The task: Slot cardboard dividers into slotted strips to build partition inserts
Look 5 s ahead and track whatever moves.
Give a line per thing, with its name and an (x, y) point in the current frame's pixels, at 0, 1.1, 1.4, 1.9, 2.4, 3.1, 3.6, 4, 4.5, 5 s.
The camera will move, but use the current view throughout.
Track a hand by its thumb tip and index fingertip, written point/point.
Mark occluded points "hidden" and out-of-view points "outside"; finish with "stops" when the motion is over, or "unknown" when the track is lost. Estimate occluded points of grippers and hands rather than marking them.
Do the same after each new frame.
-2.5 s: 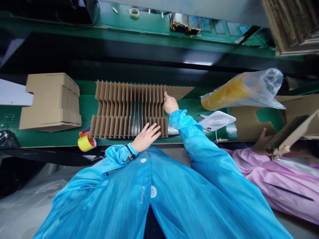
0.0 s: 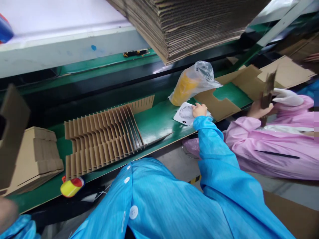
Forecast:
notched cardboard divider: hidden hidden (146, 114) (143, 114) (140, 115) (138, 119) (139, 123) (140, 124) hidden hidden
notched cardboard divider: hidden (21, 160) (21, 160) (21, 160) (21, 160) (21, 160) (21, 160) (21, 160) (21, 165) (4, 171)

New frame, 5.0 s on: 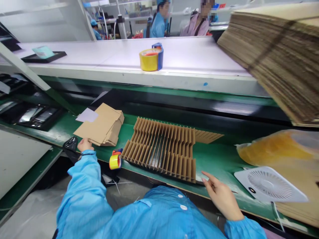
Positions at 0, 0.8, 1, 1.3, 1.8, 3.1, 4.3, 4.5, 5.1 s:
notched cardboard divider: (100, 123) (203, 158) (223, 153) (224, 151) (214, 150) (207, 145) (200, 151) (198, 150) (197, 153)
left hand: (90, 130)/(88, 131) (195, 194)/(201, 195) (211, 200)/(216, 196) (194, 181)/(194, 169) (192, 179)/(193, 169) (192, 178)/(194, 170) (193, 179)/(193, 171) (191, 178)/(192, 171) (100, 137)/(87, 137)
right hand: (203, 178)/(200, 173) (227, 185)/(207, 170) (238, 186)/(240, 180) (238, 176)/(235, 166) (225, 171)/(221, 161) (209, 175)/(208, 163) (200, 151)/(199, 140) (196, 146)/(194, 139) (216, 173)/(213, 166)

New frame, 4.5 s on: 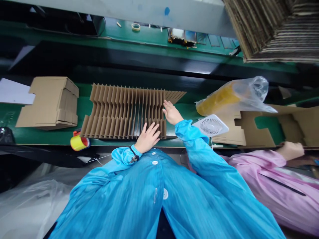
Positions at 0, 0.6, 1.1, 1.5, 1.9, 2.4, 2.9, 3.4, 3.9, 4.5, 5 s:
notched cardboard divider: (44, 102) (45, 103) (52, 103) (84, 103) (133, 103) (191, 102) (183, 107) (177, 106) (174, 105) (172, 106) (168, 108)
left hand: (159, 138)/(159, 132) (43, 122)/(16, 127) (38, 121)/(35, 123) unknown
right hand: (163, 110)/(161, 103) (177, 129)/(176, 124) (172, 133)/(171, 130) (171, 132)/(170, 130) (166, 137)/(157, 122) (201, 127)/(207, 118) (194, 123)/(194, 114) (186, 125)/(186, 114) (180, 126)/(179, 116) (175, 132)/(177, 120) (171, 134)/(171, 124)

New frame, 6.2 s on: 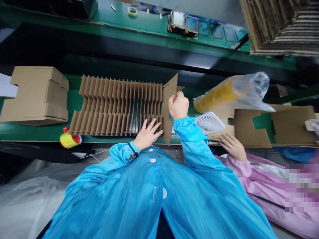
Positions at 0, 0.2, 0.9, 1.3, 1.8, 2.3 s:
right hand: (174, 96)/(172, 97) (175, 97)/(174, 98) (168, 93)/(166, 95) (167, 115)/(168, 119) (165, 117)/(165, 123) (167, 104)/(164, 99)

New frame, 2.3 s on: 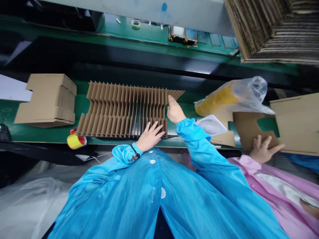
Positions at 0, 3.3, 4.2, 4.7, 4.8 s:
notched cardboard divider: (42, 98) (46, 78) (199, 116) (182, 104) (182, 103)
left hand: (160, 139)/(164, 134) (67, 92)/(72, 99) (164, 141)/(168, 131) (158, 139)/(161, 127) (158, 139)/(161, 127)
right hand: (168, 108)/(165, 103) (162, 130)/(158, 127) (203, 136)/(207, 121) (193, 122)/(195, 101) (193, 122)/(194, 101)

